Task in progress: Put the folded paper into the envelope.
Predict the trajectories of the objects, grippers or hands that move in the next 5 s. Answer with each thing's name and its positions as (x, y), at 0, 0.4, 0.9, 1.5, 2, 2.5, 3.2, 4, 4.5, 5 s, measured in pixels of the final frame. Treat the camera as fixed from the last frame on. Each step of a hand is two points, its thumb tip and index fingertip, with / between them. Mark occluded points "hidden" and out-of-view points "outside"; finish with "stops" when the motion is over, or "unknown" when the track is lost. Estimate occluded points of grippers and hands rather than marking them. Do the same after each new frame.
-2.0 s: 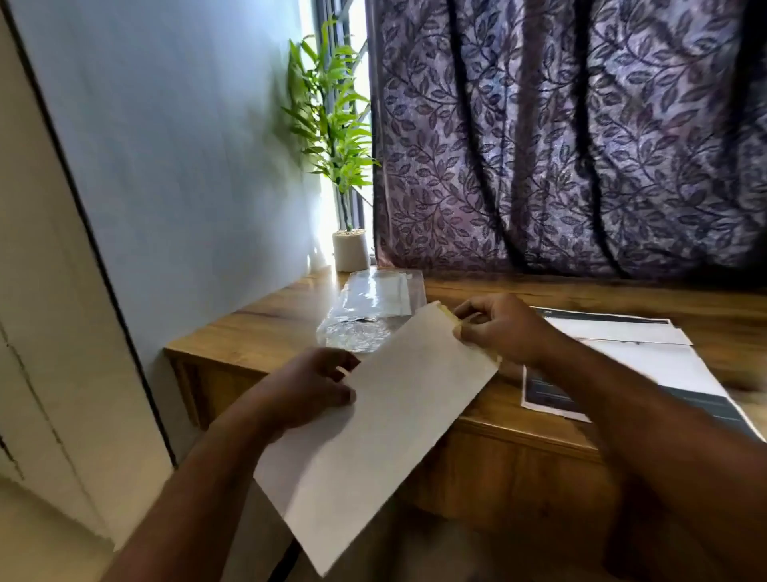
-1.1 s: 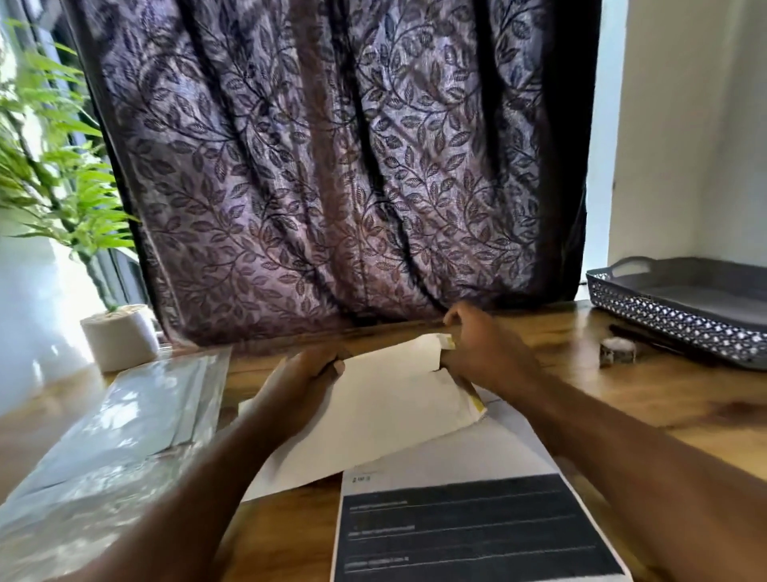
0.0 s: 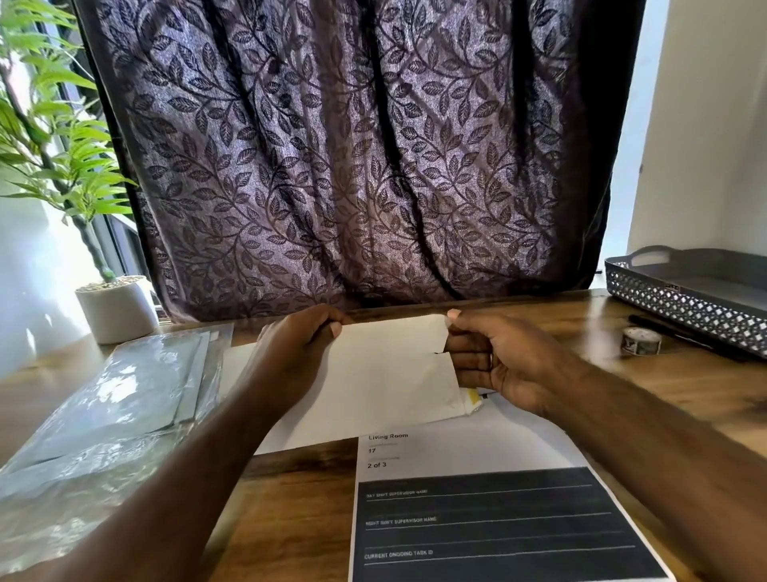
white envelope: (360, 380) (358, 382) (364, 389) (353, 383) (364, 354) (351, 354) (324, 356) (344, 355) (334, 350) (323, 354)
left hand: (338, 325)/(350, 333) (336, 326)/(350, 332) (373, 337)/(373, 330) (376, 329)/(378, 308) (404, 414)/(410, 296) (411, 407)/(409, 293) (390, 391)/(380, 277) (398, 389)/(389, 285) (404, 380)/(373, 275) (380, 397)/(357, 278)
right hand: (446, 316)/(434, 331) (441, 321)/(429, 328) (436, 312)/(401, 349) (432, 317)/(392, 339) (458, 277)/(394, 321) (448, 290)/(396, 310) (417, 350)/(409, 337) (416, 348)/(403, 334) (450, 282)/(430, 302) (479, 389)/(479, 354)

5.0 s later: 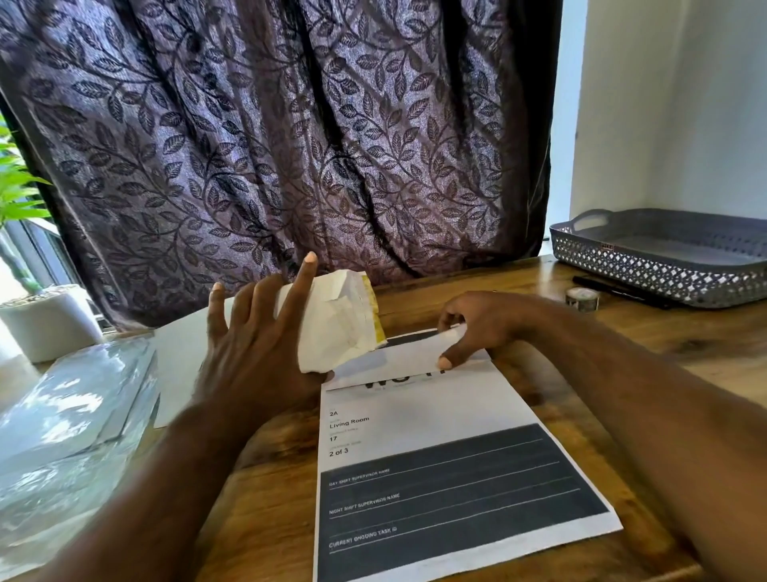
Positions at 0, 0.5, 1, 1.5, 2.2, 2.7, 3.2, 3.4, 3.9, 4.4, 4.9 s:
white envelope: (273, 346) (259, 338) (258, 334) (268, 348) (285, 349) (283, 354) (285, 354) (289, 348) (300, 333) (331, 334) (363, 411)
folded white paper: (401, 360) (434, 251) (409, 268) (413, 289) hidden hidden hidden hidden hidden hidden hidden
left hand: (337, 381)/(302, 264) (342, 354)/(284, 251) (341, 352)/(287, 246) (358, 366)/(322, 260) (364, 373)/(345, 260) (363, 373)/(347, 257) (367, 376)/(353, 265) (380, 374)/(347, 256) (358, 326)/(302, 233) (298, 300)/(305, 281) (340, 304)/(344, 287)
right hand: (435, 362)/(435, 328) (479, 239)/(485, 234) (457, 255)/(461, 244) (450, 267)/(450, 247) (388, 310)/(394, 299) (392, 316)/(367, 310) (387, 318)/(371, 307) (415, 246)/(413, 265) (385, 317)/(390, 279) (424, 258)/(432, 245) (397, 294)/(385, 290)

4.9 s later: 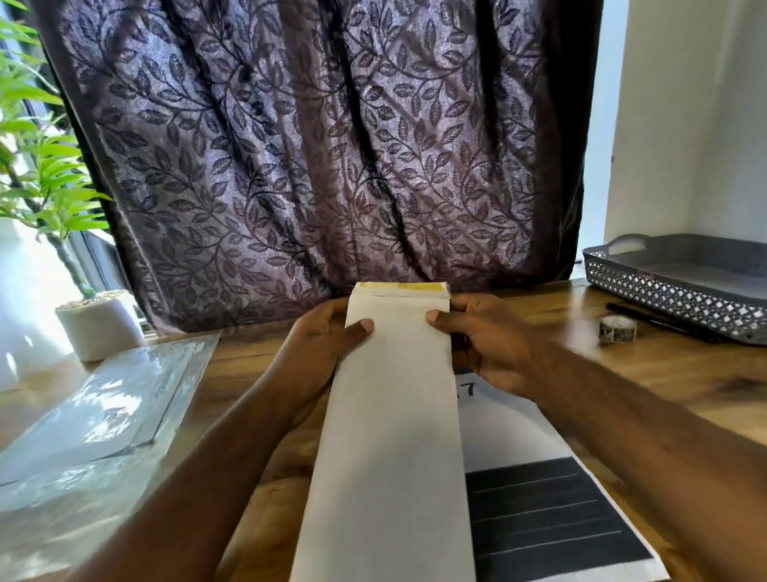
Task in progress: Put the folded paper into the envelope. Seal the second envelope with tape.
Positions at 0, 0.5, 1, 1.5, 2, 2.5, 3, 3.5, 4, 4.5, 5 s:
white envelope: (389, 432) (377, 460) (359, 470) (367, 475) (380, 478) (371, 472) (353, 458) (355, 435) (420, 443) (448, 433) (446, 443)
left hand: (370, 324)/(374, 307) (350, 342)/(353, 316) (367, 332)/(353, 337) (372, 359)/(366, 336) (382, 354)/(378, 349) (362, 342)/(366, 340) (345, 334)/(354, 330) (375, 310)/(406, 335) (400, 353)/(400, 322) (407, 389)/(406, 365) (420, 400)/(412, 374)
right hand: (426, 317)/(414, 312) (423, 324)/(403, 313) (404, 338)/(402, 339) (393, 341)/(395, 336) (393, 366)/(398, 355) (407, 352)/(408, 349) (417, 294)/(396, 313) (408, 304)/(402, 298) (448, 317)/(448, 322) (449, 338)/(452, 334) (536, 316)/(530, 317)

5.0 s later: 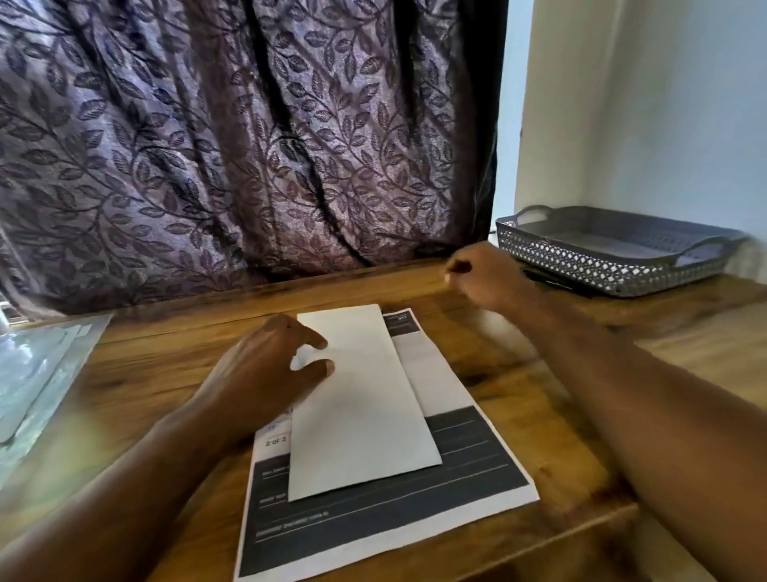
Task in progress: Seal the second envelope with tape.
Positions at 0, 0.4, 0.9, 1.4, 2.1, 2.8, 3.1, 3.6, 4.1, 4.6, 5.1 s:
small roll of printed tape: (515, 289) (517, 290) (349, 301) (333, 315) (341, 323) (337, 320) (334, 320) (340, 324) (338, 314) (340, 318) (345, 319)
left hand: (335, 363)/(328, 339) (331, 358)/(328, 346) (343, 334)/(338, 298) (324, 319)/(337, 295) (329, 325)/(328, 314) (342, 332)/(338, 308) (314, 318)/(323, 295) (326, 325)/(326, 311) (320, 308)/(318, 309) (327, 312)/(322, 317) (300, 299)/(308, 301)
right hand: (449, 278)/(444, 279) (530, 300)/(516, 287) (362, 320)/(360, 302) (353, 339)/(345, 318) (350, 346)/(350, 331) (344, 340)/(343, 328) (346, 341)/(341, 325) (343, 341)/(342, 330) (345, 328)/(347, 321) (343, 329)/(342, 322) (351, 335)/(344, 318)

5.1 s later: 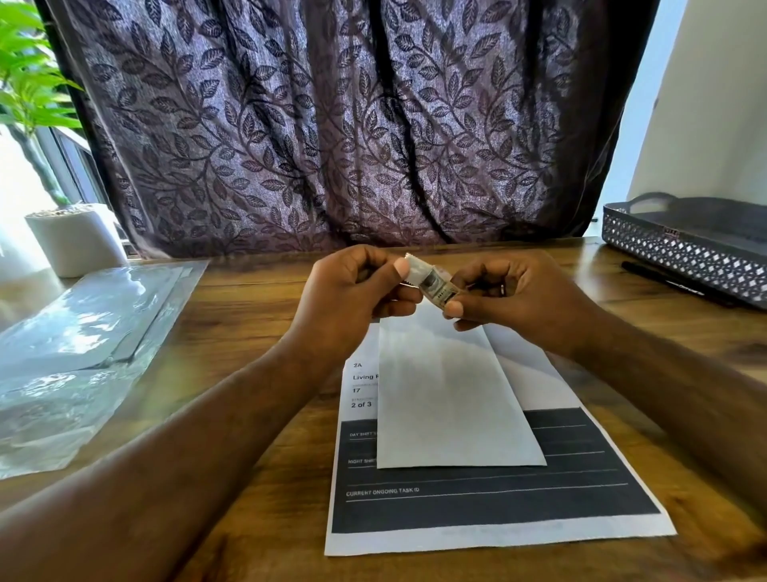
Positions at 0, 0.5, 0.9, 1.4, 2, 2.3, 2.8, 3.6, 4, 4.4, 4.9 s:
small roll of printed tape: (442, 292) (506, 265) (586, 283) (580, 286) (598, 286) (608, 287) stops
stamp-like piece of tape: (416, 270) (412, 274) (433, 287) (434, 287) (456, 302) (451, 313) (454, 336) (430, 421) (414, 440) (414, 444) (412, 446)
left hand: (399, 264)/(405, 268) (400, 267)/(412, 273) (423, 287)/(428, 287) (425, 285)/(431, 290) (437, 291)/(417, 316) (437, 310)/(406, 301) (439, 332)/(405, 317) (404, 366)/(410, 369) (395, 417)/(424, 394) (399, 432)/(425, 396) (415, 411)/(433, 389)
right hand: (451, 309)/(443, 290) (514, 285)/(515, 266) (629, 281)/(630, 283) (574, 292)/(582, 279) (516, 242)/(508, 273) (458, 297)/(455, 336) (450, 280)/(455, 334) (426, 406)/(449, 426) (405, 421)/(429, 439) (399, 427)/(428, 441) (399, 440)/(427, 440)

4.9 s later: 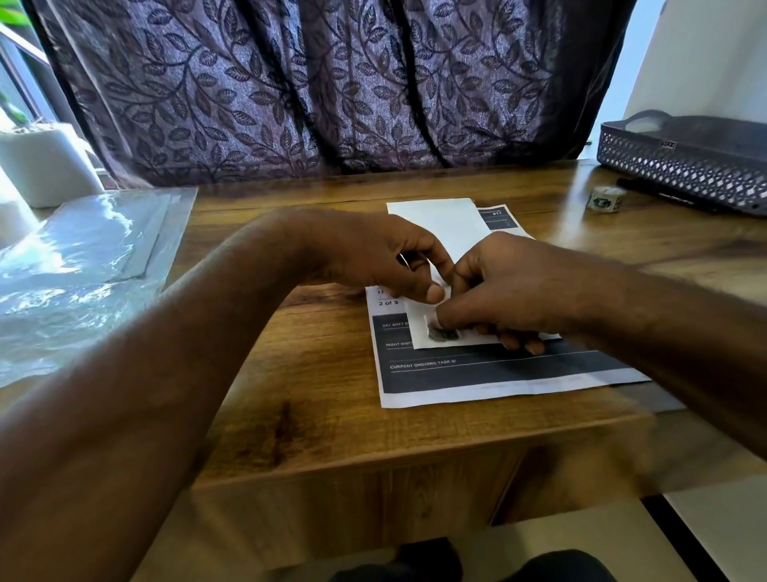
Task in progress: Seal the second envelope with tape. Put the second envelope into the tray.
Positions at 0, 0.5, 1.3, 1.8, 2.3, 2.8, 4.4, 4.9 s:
white envelope: (458, 271) (458, 271) (458, 271) (458, 271) (453, 275) (455, 249) (471, 217) (669, 118)
stamp-like piece of tape: (441, 330) (435, 334) (433, 330) (433, 330) (433, 330) (408, 296) (384, 150) (615, 55)
left hand: (444, 299)/(455, 284) (428, 322)/(460, 278) (458, 312)/(470, 277) (416, 322)/(456, 282) (398, 244)/(380, 265) (427, 216)/(428, 209) (378, 200)/(368, 177) (480, 176)/(471, 171)
right hand: (429, 326)/(454, 325) (426, 325)/(462, 319) (446, 325)/(468, 316) (447, 317)/(466, 314) (450, 254)/(454, 245) (494, 173)/(503, 135) (580, 204)/(573, 199) outside

